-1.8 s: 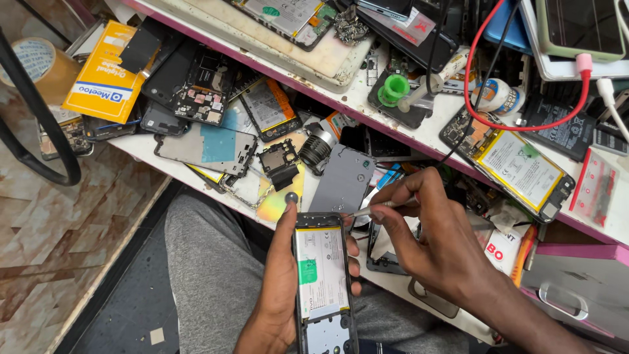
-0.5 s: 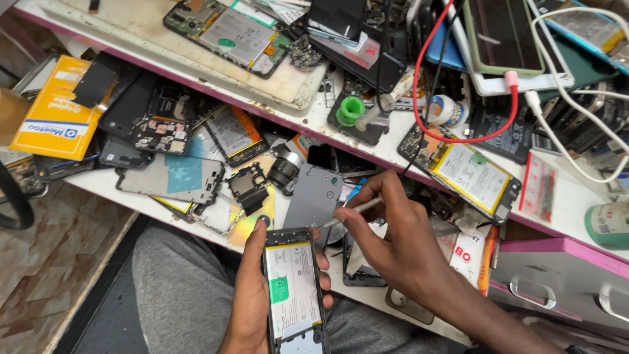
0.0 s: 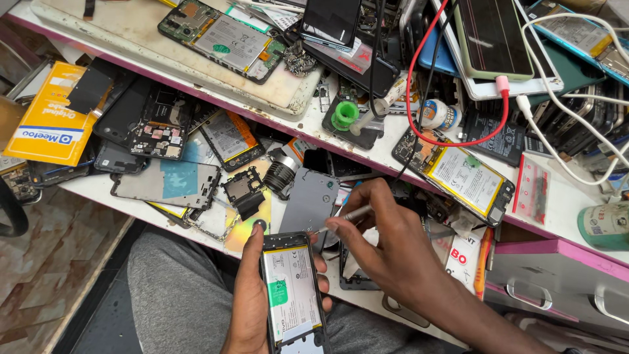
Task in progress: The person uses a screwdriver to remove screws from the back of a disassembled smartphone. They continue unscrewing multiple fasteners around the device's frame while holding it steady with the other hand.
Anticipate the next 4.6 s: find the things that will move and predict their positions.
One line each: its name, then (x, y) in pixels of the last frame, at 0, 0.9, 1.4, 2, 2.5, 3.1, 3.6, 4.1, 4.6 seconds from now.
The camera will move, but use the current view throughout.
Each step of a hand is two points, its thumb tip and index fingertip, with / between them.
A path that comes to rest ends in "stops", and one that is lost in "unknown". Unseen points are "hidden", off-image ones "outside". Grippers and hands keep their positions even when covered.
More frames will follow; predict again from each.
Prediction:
opened smartphone with exposed battery: (293, 300) (297, 294) (295, 292) (297, 286) (286, 285) (308, 308) (317, 311) (315, 316) (309, 313)
silver precision screwdriver: (348, 216) (355, 213) (353, 213) (356, 207) (367, 202) (363, 236) (362, 242) (347, 245) (345, 249)
left hand: (253, 227)/(314, 238) (254, 224)/(318, 235) (248, 226)/(307, 226) (253, 217)/(316, 222) (240, 222)/(302, 219) (267, 248)/(332, 234) (271, 249)/(335, 243) (270, 248)/(331, 245) (268, 249)/(330, 245)
right hand: (336, 226)/(355, 207) (343, 221)/(355, 196) (346, 217)/(357, 194) (350, 212)/(361, 189) (357, 204)/(370, 187) (343, 239)/(363, 219) (340, 242)/(374, 228) (334, 255)/(351, 238) (337, 250)/(359, 231)

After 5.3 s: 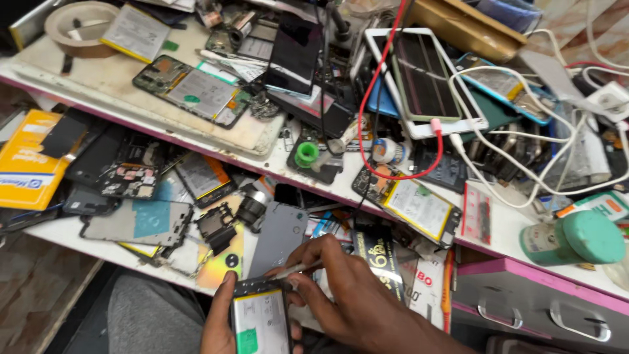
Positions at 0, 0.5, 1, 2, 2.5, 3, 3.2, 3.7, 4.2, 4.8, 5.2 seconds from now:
opened smartphone with exposed battery: (262, 327) (268, 326) (273, 323) (267, 319) (270, 323) (270, 323) (271, 323) (270, 321) (276, 312) (256, 327) (278, 332)
silver precision screwdriver: (298, 268) (311, 254) (318, 251) (309, 244) (314, 240) (311, 239) (308, 245) (311, 240) (316, 237) (332, 241) (318, 262)
left hand: (225, 272)/(287, 274) (231, 262)/(291, 262) (239, 259)/(295, 259) (226, 256)/(285, 250) (231, 258)/(287, 254) (231, 259)/(288, 256) (231, 258)/(288, 253) (229, 256)/(287, 254) (236, 252)/(295, 243) (212, 270)/(276, 256) (230, 276)/(298, 265)
right hand: (293, 282)/(306, 264) (306, 261)/(327, 246) (302, 248)/(324, 243) (301, 247)/(316, 237) (305, 246)/(324, 235) (304, 243)/(315, 227) (302, 255)/(313, 231) (308, 244)/(315, 223) (308, 243)/(314, 223) (315, 245)/(331, 224) (300, 270)/(313, 248)

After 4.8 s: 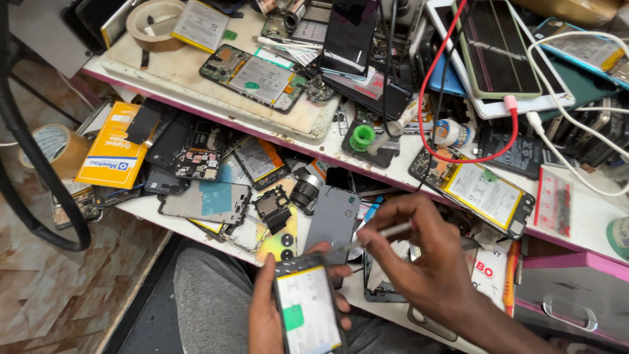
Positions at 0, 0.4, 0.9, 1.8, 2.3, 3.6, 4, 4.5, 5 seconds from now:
opened smartphone with exposed battery: (308, 314) (329, 320) (334, 315) (332, 318) (326, 318) (312, 315) (321, 318) (324, 322) (317, 318)
silver precision screwdriver: (383, 234) (369, 255) (362, 256) (353, 251) (373, 248) (360, 258) (368, 245) (363, 245) (361, 248)
left hand: (266, 257)/(326, 246) (283, 263)/(348, 257) (290, 261)/(345, 248) (293, 257)/(349, 255) (293, 258)/(339, 254) (278, 251)/(330, 249) (287, 251)/(345, 250) (286, 256)/(342, 255) (282, 253)/(337, 251)
right hand: (366, 237)/(382, 217) (351, 262)/(364, 241) (348, 263)/(366, 247) (345, 259)/(363, 241) (357, 247)/(367, 250) (351, 267)/(360, 265) (355, 245)/(369, 245) (352, 250)/(359, 222) (351, 258)/(369, 252)

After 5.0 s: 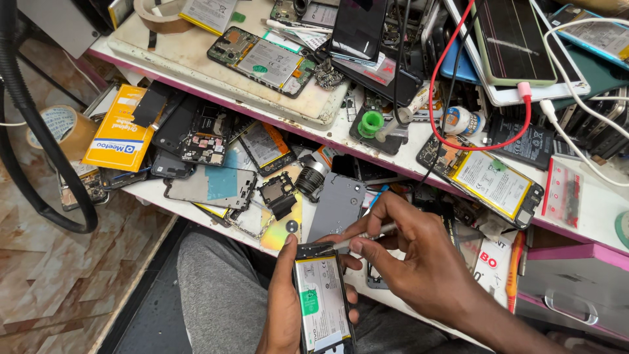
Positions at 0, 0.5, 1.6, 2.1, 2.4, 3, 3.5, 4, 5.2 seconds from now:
opened smartphone with exposed battery: (321, 304) (321, 297) (331, 294) (335, 292) (345, 294) (327, 302) (275, 330) (309, 323) (316, 323)
silver precision screwdriver: (368, 235) (370, 229) (375, 223) (387, 278) (380, 289) (377, 254) (385, 257) (387, 223) hidden
left hand: (287, 238)/(342, 238) (284, 232)/(340, 232) (298, 229)/(347, 232) (300, 229)/(349, 234) (316, 230)/(362, 249) (294, 241)/(334, 244) (234, 280)/(291, 266) (264, 279)/(311, 262) (274, 276)/(316, 261)
right hand: (357, 245)/(376, 240) (357, 235)/(376, 231) (364, 225)/(382, 216) (345, 237)/(336, 229) (347, 249)/(347, 242) (356, 221)/(361, 221) (351, 218)/(353, 224) (356, 215)/(351, 220) (327, 235)/(330, 231)

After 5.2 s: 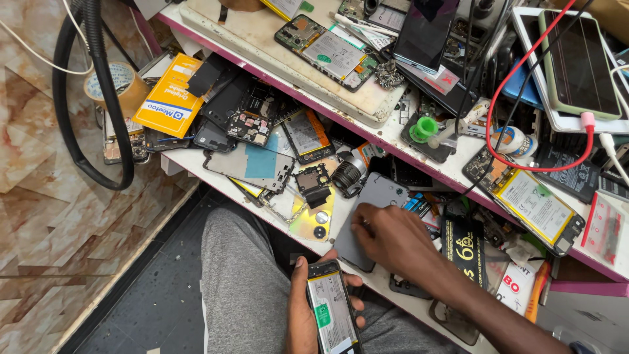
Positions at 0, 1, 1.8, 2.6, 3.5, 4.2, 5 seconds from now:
opened smartphone with exposed battery: (332, 314) (306, 316) (322, 283) (334, 309) (374, 308) (362, 315) (305, 323)
silver precision screwdriver: hidden hidden (411, 278) (435, 304) (474, 296) (472, 298) (373, 221)
gray phone back cover: (371, 220) (371, 220) (375, 219) (389, 246) (425, 250) (427, 238) (427, 238)
left hand: (298, 261)/(338, 253) (280, 284)/(328, 273) (301, 229)/(335, 235) (310, 273)/(349, 274) (357, 251)/(392, 268) (343, 264)/(384, 277) (272, 283)/(324, 279)
right hand: (359, 228)/(361, 225) (408, 289)/(401, 298) (382, 269)/(383, 271) (404, 296)/(402, 298) (441, 287)/(442, 298) (446, 284)/(448, 297) (375, 216)/(372, 213)

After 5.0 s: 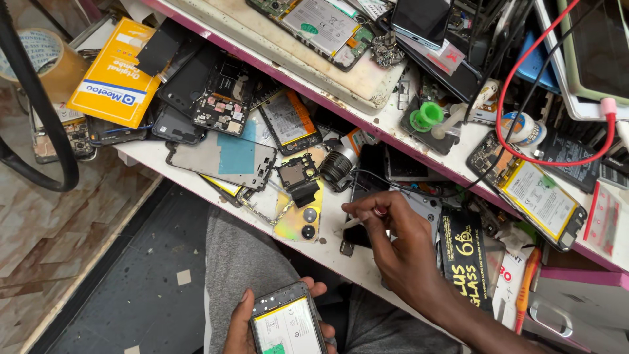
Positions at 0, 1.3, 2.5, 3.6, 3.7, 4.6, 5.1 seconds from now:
opened smartphone with exposed battery: (288, 328) (397, 309) (427, 323) (411, 326) stops
silver precision screwdriver: (362, 218) (500, 247) (510, 289) (495, 283) (495, 275) stops
left hand: (248, 288)/(306, 277) (369, 245)/(413, 242) (386, 256)/(441, 256) (385, 251)/(436, 265) (390, 253)/(444, 269) (388, 254)/(442, 269) (388, 254)/(437, 267)
right hand: (364, 212)/(361, 209) (534, 229)/(530, 225) (485, 283)/(525, 292) (498, 298)/(518, 283) (474, 277)/(503, 267) (488, 283)/(517, 274) (484, 279)/(515, 267)

